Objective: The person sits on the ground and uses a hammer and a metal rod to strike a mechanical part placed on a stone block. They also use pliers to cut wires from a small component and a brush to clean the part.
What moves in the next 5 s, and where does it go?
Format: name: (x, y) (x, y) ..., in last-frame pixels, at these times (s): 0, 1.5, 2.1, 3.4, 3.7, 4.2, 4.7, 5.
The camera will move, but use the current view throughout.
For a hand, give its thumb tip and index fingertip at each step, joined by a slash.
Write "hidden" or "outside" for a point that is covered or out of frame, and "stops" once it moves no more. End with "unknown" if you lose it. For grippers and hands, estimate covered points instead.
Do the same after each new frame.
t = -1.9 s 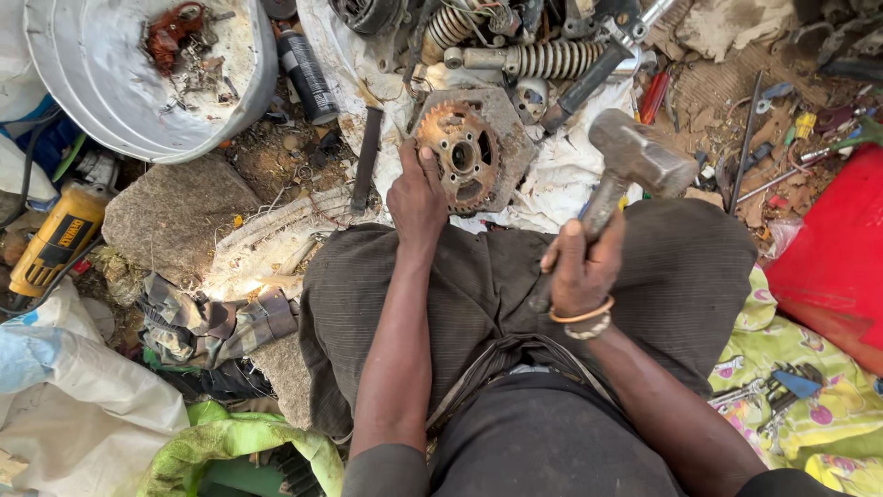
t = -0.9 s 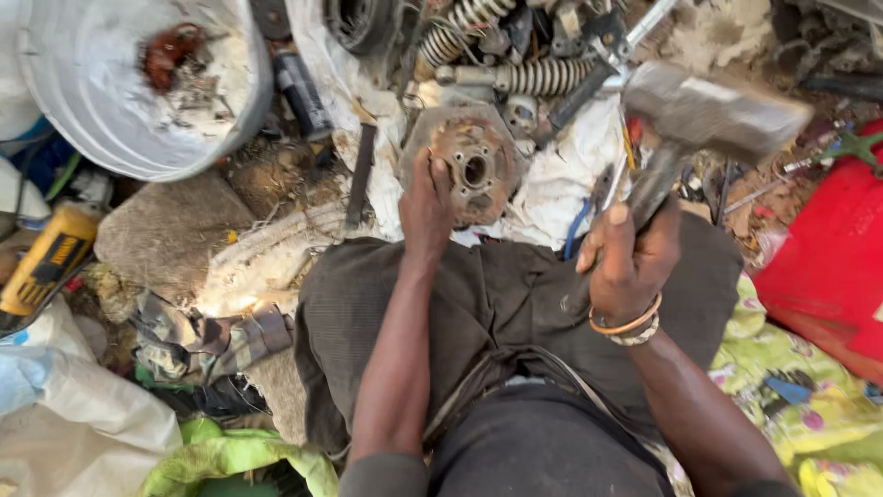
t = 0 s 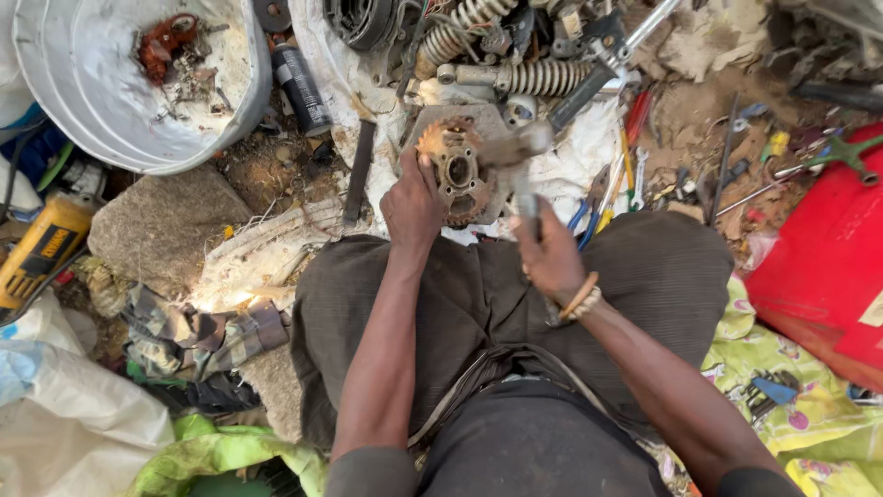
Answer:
metal-handled sledge hammer: (521, 179) (488, 202) (579, 200) (523, 167) (481, 183) (557, 203) (537, 214) (517, 246)
rusty toothed sprocket: (454, 171) (455, 165) (456, 173) (455, 160) (442, 156) (417, 199) hidden hidden
round metal hub: (459, 171) hidden (459, 173) (456, 159) (379, 170) (305, 181) stops
left hand: (430, 158)/(422, 147) (435, 159)/(417, 158) (440, 157)/(432, 159) (437, 162)/(416, 147) (447, 177)/(428, 168) (379, 211)/(378, 205) (203, 495)/(175, 475) (268, 457)/(245, 451)
right hand: (520, 228)/(523, 211) (497, 248)/(508, 224) (545, 231)/(544, 229) (505, 223)/(514, 203) (485, 243)/(496, 233) (537, 232)/(550, 237) (529, 232)/(526, 239) (528, 215)/(511, 219)

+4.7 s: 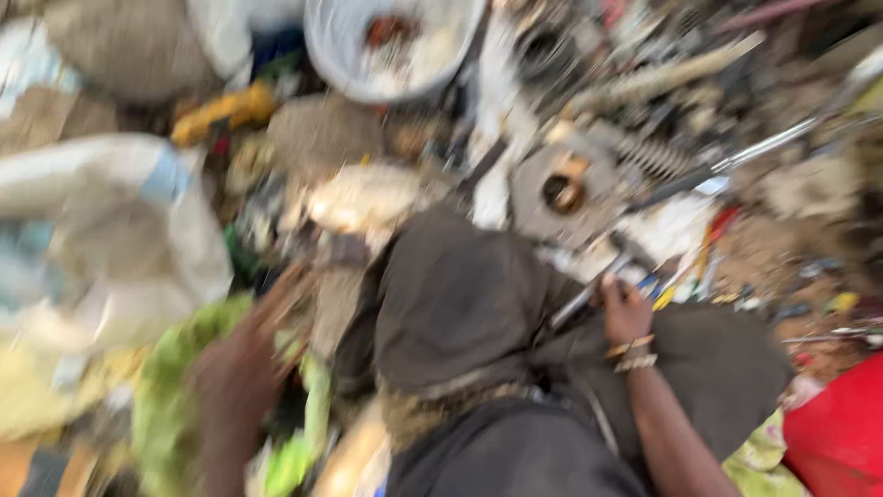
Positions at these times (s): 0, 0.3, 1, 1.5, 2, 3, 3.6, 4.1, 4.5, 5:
metal-handled sledge hammer: (607, 273) (583, 288) (608, 252) stops
round metal hub: (441, 160) (441, 160) (441, 160) (441, 160) (465, 132) (481, 122) (559, 173) (553, 224) (560, 48) hidden
phone in blue wallet case: hidden hidden hidden hidden outside outside (767, 465) stops
left hand: (284, 329)/(275, 302) (322, 351)/(308, 337) (432, 234)/(413, 222) (445, 210)/(435, 201) (479, 151)/(452, 140) (479, 125)/(478, 121) (523, 175)/(538, 174) (525, 232)/(529, 205) (395, 214)/(390, 192) (420, 218)/(418, 200)
right hand: (603, 270)/(596, 281) (612, 241)/(593, 246) outside outside outside outside (650, 259)/(669, 243) (567, 228)/(557, 217) (563, 64)/(549, 82) (529, 157)/(525, 163)

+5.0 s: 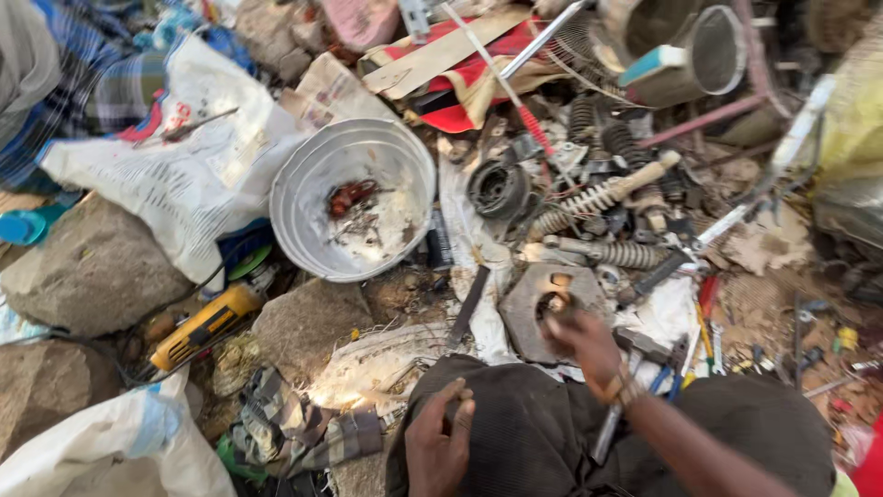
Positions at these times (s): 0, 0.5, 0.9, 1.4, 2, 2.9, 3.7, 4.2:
curved silver grab rail: hidden hidden hidden hidden hidden (587, 176) (624, 207) (624, 207)
left hand: (464, 408)/(455, 384) (594, 429)/(609, 407) outside outside (499, 464)/(506, 483) (499, 457)/(509, 476) (505, 454)/(514, 474) (538, 423)/(533, 423)
right hand: (555, 319)/(549, 320) (684, 412)/(672, 405) (606, 467)/(599, 454) (582, 425)/(578, 418) (582, 167)/(591, 157) (619, 168)/(628, 160) (535, 206)/(533, 179) (685, 226)/(699, 204)

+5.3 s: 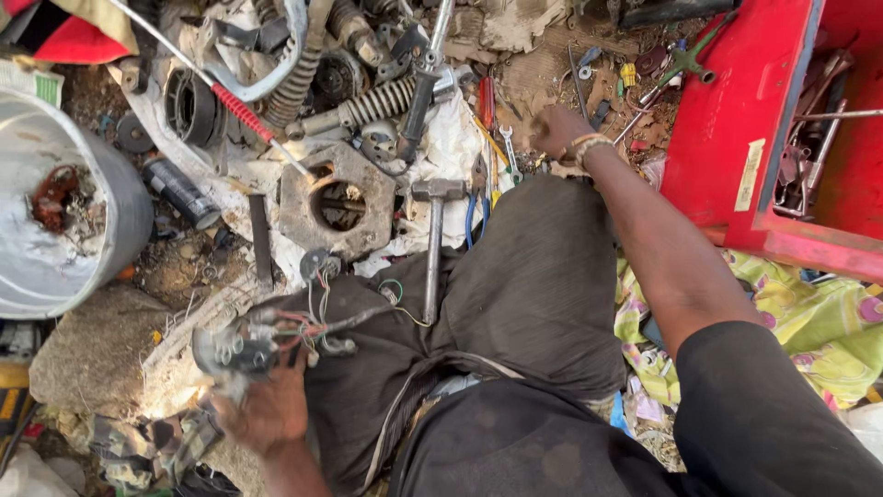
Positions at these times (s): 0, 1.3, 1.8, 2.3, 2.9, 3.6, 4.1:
grey plastic gauge housing: (237, 351) (261, 312) (284, 319) (247, 346) (254, 337) (288, 326) (294, 333)
round black speedometer dial: (320, 265) (319, 258) (326, 292) (335, 332) (348, 338) (356, 324) (358, 320)
coloured wire harness with connectors: (338, 320) (350, 301) (343, 313) (311, 306) (315, 298) (325, 291) (326, 291)
blue-handled cutting pliers: hidden hidden (639, 162) (541, 241) (381, 369) (368, 339) (375, 337)
left hand: (217, 404)/(233, 330) (264, 343)/(224, 294) (329, 309)/(251, 295) (261, 351)/(203, 304) (251, 361)/(215, 302) (307, 350)/(236, 310) (312, 356)/(251, 309)
right hand: (527, 139)/(532, 128) (584, 194)/(593, 186) (637, 151)/(650, 146) unknown

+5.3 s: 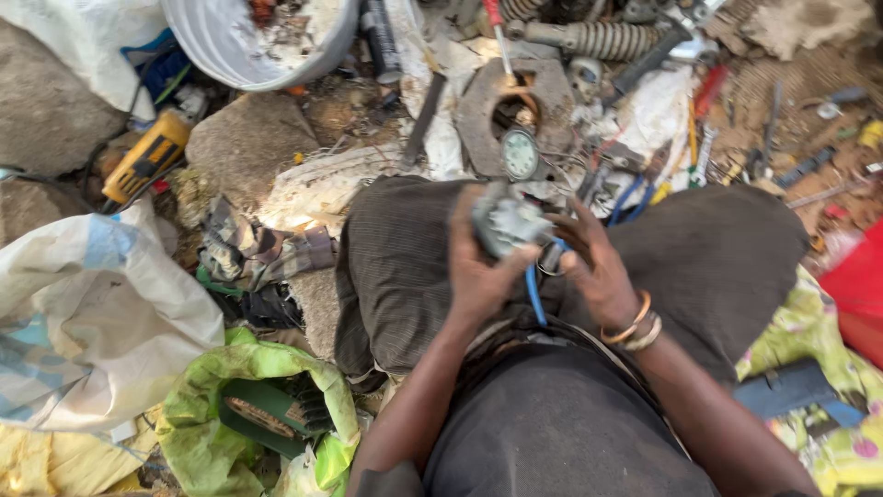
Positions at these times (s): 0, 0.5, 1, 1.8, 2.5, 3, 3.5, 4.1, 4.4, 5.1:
grey plastic gauge housing: (510, 224) (664, 297) hidden hidden hidden hidden hidden hidden hidden hidden
round black speedometer dial: hidden hidden hidden (494, 134) (561, 103) (495, 180) (504, 220) (520, 219) (516, 216) (494, 210)
coloured wire harness with connectors: (573, 173) hidden hidden (584, 186) (739, 134) (641, 122) (563, 215) (475, 119) (448, 137) (537, 132)
blue-handled cutting pliers: (541, 276) (541, 276) (541, 276) (541, 276) (541, 276) (541, 276) (541, 276) (564, 251) (574, 241) (585, 258)
left hand: (537, 255)/(487, 188) (507, 173)/(498, 113) (538, 132)/(510, 102) (499, 140)/(510, 78) (474, 173)/(490, 141) (495, 182)/(498, 138) (514, 225)/(480, 169) (510, 203)/(506, 185) (501, 204)/(488, 179) (507, 223)/(485, 195)
right hand: (565, 258)/(573, 207) (648, 305)/(672, 268) (818, 383)/(846, 368) (572, 223)/(609, 159) (708, 170)/(675, 161) (626, 150)/(608, 149) (585, 201)/(584, 180) (546, 258)/(574, 207) (584, 280)/(596, 226) (594, 299)/(603, 240)

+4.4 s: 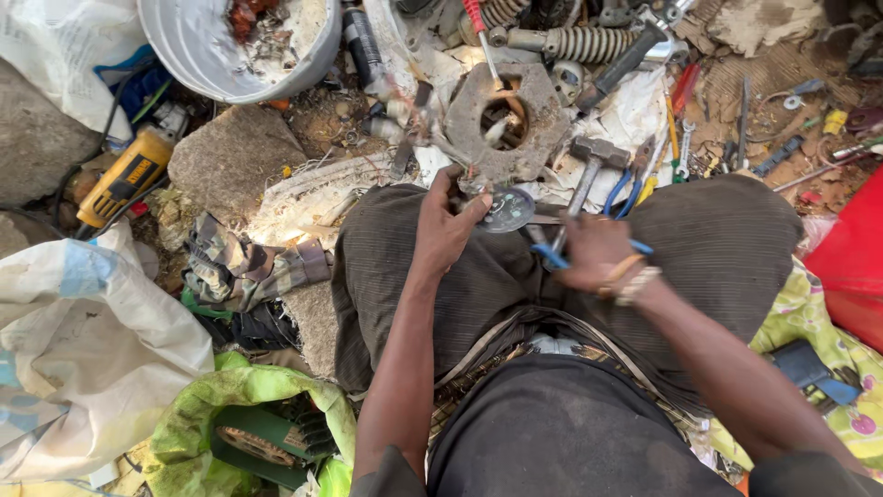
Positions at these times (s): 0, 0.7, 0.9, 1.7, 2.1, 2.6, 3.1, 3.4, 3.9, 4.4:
round black speedometer dial: (502, 208) (481, 198) (479, 198) (498, 197) (500, 200) (494, 194) (498, 199) (497, 202) (467, 199) (481, 216)
coloured wire harness with connectors: (435, 127) (525, 118) (517, 120) (538, 130) (562, 179) (544, 157) (547, 160) (541, 208) stops
blue-handled cutting pliers: (559, 237) (571, 251) (570, 257) (572, 251) (566, 259) (565, 252) (569, 257) (565, 255) (569, 243) (535, 253)
left hand: (488, 196)/(474, 171) (494, 212)/(473, 183) (489, 214)/(471, 182) (500, 221)/(495, 189) (509, 222)/(501, 194) (502, 220)/(499, 198) (503, 221)/(507, 198) (510, 216)/(490, 190) (445, 190)/(459, 162) (453, 201)/(449, 174)
right hand: (570, 276)/(580, 222) (581, 291)/(589, 233) (573, 296)/(581, 234) (577, 288)/(591, 232) (570, 294)/(587, 235) (564, 295)/(584, 234) (564, 292)/(575, 242) (558, 292)/(572, 237) (553, 257)/(549, 249) (557, 232)/(555, 194)

